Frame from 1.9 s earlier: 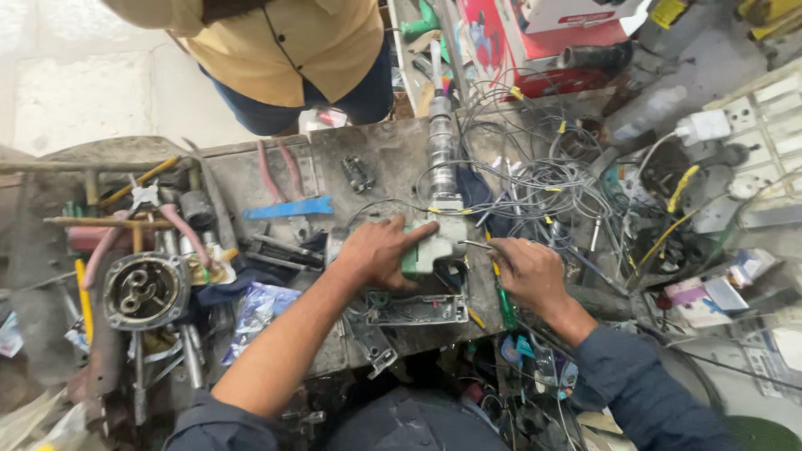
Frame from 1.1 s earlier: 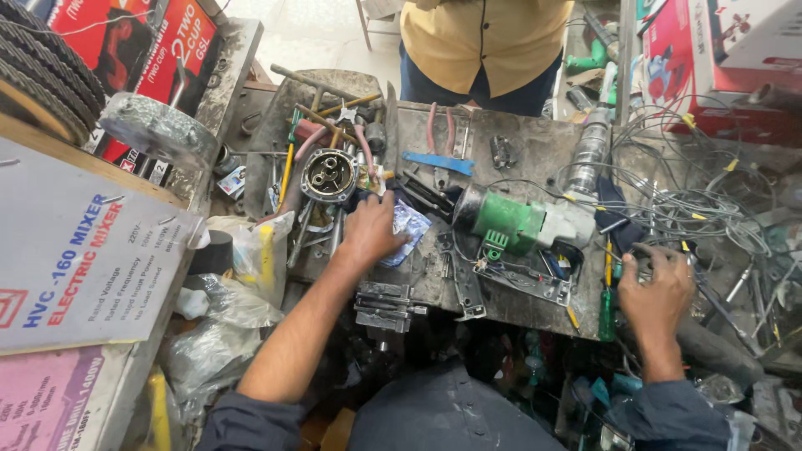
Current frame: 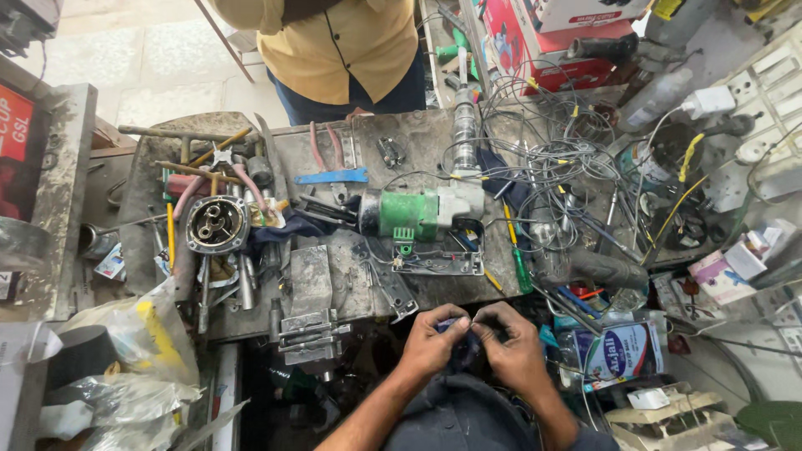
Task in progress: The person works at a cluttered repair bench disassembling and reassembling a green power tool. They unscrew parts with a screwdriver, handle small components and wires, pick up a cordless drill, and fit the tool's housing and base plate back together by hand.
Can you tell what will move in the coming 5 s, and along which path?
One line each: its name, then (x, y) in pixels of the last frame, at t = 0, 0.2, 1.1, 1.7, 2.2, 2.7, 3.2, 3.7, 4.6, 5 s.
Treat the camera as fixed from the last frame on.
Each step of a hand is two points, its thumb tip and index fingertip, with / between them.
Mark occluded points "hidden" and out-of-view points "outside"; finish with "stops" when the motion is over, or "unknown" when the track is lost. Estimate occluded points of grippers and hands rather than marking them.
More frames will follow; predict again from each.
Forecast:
blue and white plastic packet: (459, 336) (466, 348) (469, 337) (438, 311) (450, 306) (455, 361) hidden hidden hidden hidden
small black trigger switch: hidden hidden hidden hidden (481, 328) (486, 298) (479, 323) (468, 303) (475, 287) (456, 275)
left hand: (470, 321)/(470, 325) (470, 315)/(473, 320) (475, 315)/(475, 312) (413, 248)/(419, 250) (445, 264)/(453, 271) (430, 297)/(432, 300) (470, 323)/(464, 298) (464, 300)/(454, 289) (441, 282)/(441, 274) (424, 282)/(424, 274)
right hand: (476, 326)/(479, 319) (482, 323)/(483, 317) (485, 317)/(488, 309) (507, 389)/(505, 382) (466, 326)/(472, 312) (495, 312)/(491, 298) (489, 315)/(483, 316) (481, 322)/(484, 282) (488, 308)/(501, 271) (466, 292)/(464, 258)

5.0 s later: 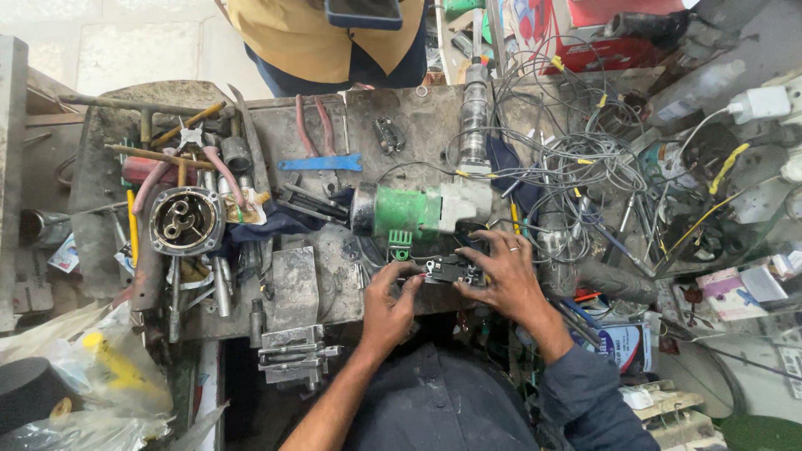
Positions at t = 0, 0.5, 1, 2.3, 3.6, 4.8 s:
gray cordless drill: (556, 246) (556, 246) (556, 246) (556, 246) (574, 278) (625, 372)
left hand: (418, 278)/(418, 270) (413, 280)/(415, 274) (418, 278)/(418, 271) (434, 280)/(436, 272) (437, 276)/(437, 271) (440, 284)/(443, 278)
right hand: (460, 287)/(460, 252) (462, 289)/(457, 252) (463, 288)/(460, 250) (468, 277)/(467, 260) (574, 317)/(614, 258) (654, 426)/(629, 337)

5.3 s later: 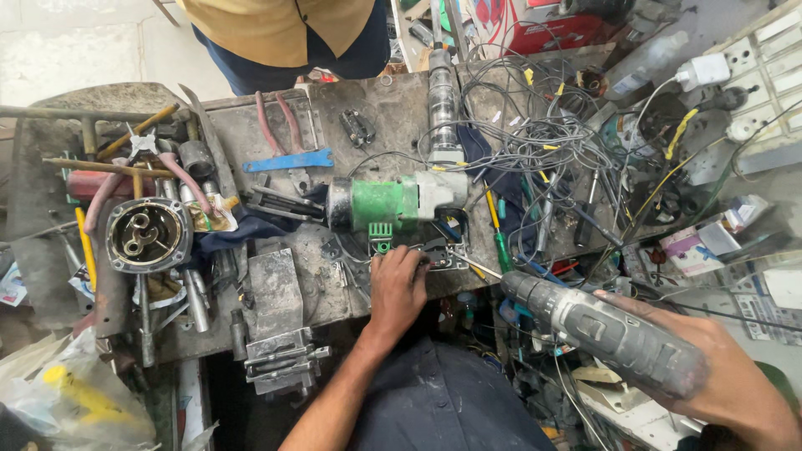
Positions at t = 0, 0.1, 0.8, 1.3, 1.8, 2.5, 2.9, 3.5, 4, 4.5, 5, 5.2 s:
gray cordless drill: (608, 333) (606, 333) (612, 323) (623, 328) (566, 254) (565, 254) (565, 248) (561, 255) (557, 259) (555, 258) (553, 266) (576, 280)
left hand: (424, 267)/(425, 260) (429, 266)/(428, 260) (436, 269)/(432, 264) (441, 273)/(438, 265) stops
right hand: (635, 379)/(607, 298) (633, 377)/(605, 296) (640, 366)/(598, 282) (659, 371)/(604, 278) (583, 303)/(551, 236) (575, 305)/(536, 231) (606, 297)/(585, 265) (614, 299)/(550, 248) (600, 305)/(541, 224) (601, 301)/(538, 224) (603, 303)/(527, 225) (634, 303)/(547, 231)

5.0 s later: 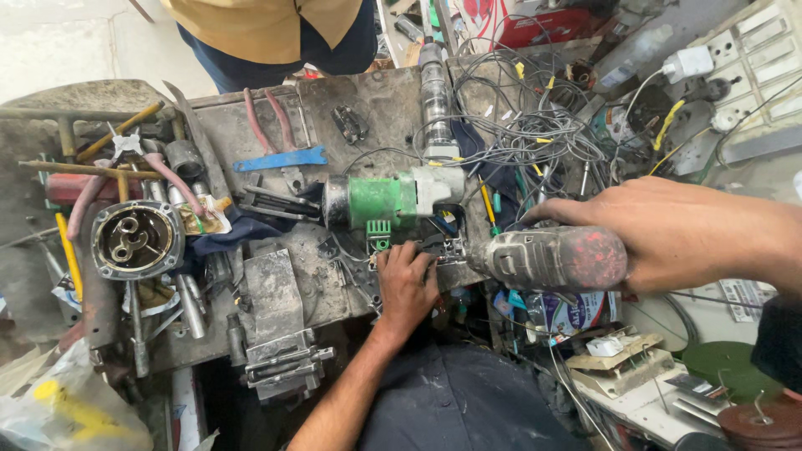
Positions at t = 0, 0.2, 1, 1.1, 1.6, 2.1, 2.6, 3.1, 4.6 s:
small black trigger switch: (445, 252) (446, 254) (436, 256) (436, 256) (441, 257) (441, 257) (431, 256) (434, 252) (385, 276)
gray cordless drill: (550, 257) (572, 270) (570, 240) (569, 240) (572, 241) (564, 239) (525, 227) (534, 224) (521, 205)
left hand: (434, 265)/(432, 256) (433, 271)/(427, 247) (424, 273)/(418, 266) (424, 276)/(419, 269) (430, 280)/(423, 255) (421, 280)/(422, 254) (416, 275)/(417, 255) (424, 262)/(419, 243) (378, 268)/(383, 261)
right hand: (600, 291)/(523, 217) (628, 290)/(541, 223) (606, 271)/(542, 211) (602, 267)/(541, 214) (616, 273)/(548, 210) (596, 274)/(535, 218) (554, 269)/(497, 204) (558, 267)/(504, 207) (531, 247)/(541, 192)

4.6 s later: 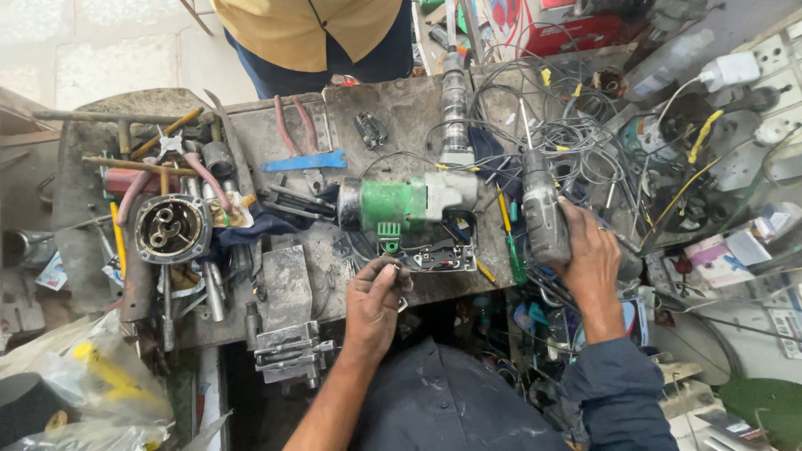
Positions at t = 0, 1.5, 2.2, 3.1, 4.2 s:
small black trigger switch: (399, 278) (430, 271) (437, 265) (433, 270) (426, 261)
gray cordless drill: (544, 215) (522, 221) stops
left hand: (392, 270)/(398, 263) (422, 277)/(423, 271) (430, 271)/(434, 265) (426, 266)/(428, 261) (427, 270)/(420, 249)
right hand: (554, 259)/(565, 203) (450, 276)/(449, 265) (446, 265)/(445, 261) (443, 269)/(435, 264) (442, 269)/(441, 258)

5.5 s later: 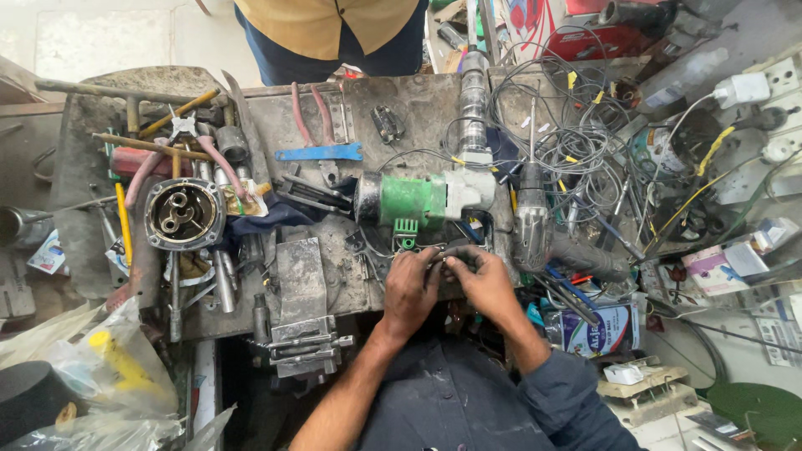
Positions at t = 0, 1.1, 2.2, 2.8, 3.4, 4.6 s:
small black trigger switch: (442, 259) (450, 259) (455, 265) (467, 263) (457, 261) (455, 259)
gray cordless drill: (533, 224) (533, 224) (533, 224) (533, 224) (533, 224) (596, 236)
left hand: (438, 267)/(434, 249) (439, 272)/(441, 255) (444, 277)/(449, 259) (454, 275)/(458, 258) (448, 277)/(450, 258) (441, 271)/(444, 257)
right hand: (449, 261)/(445, 258) (456, 259)/(454, 255) (463, 262)/(466, 255) (474, 260)/(476, 252) (464, 258)/(466, 249) (589, 284)/(619, 230)

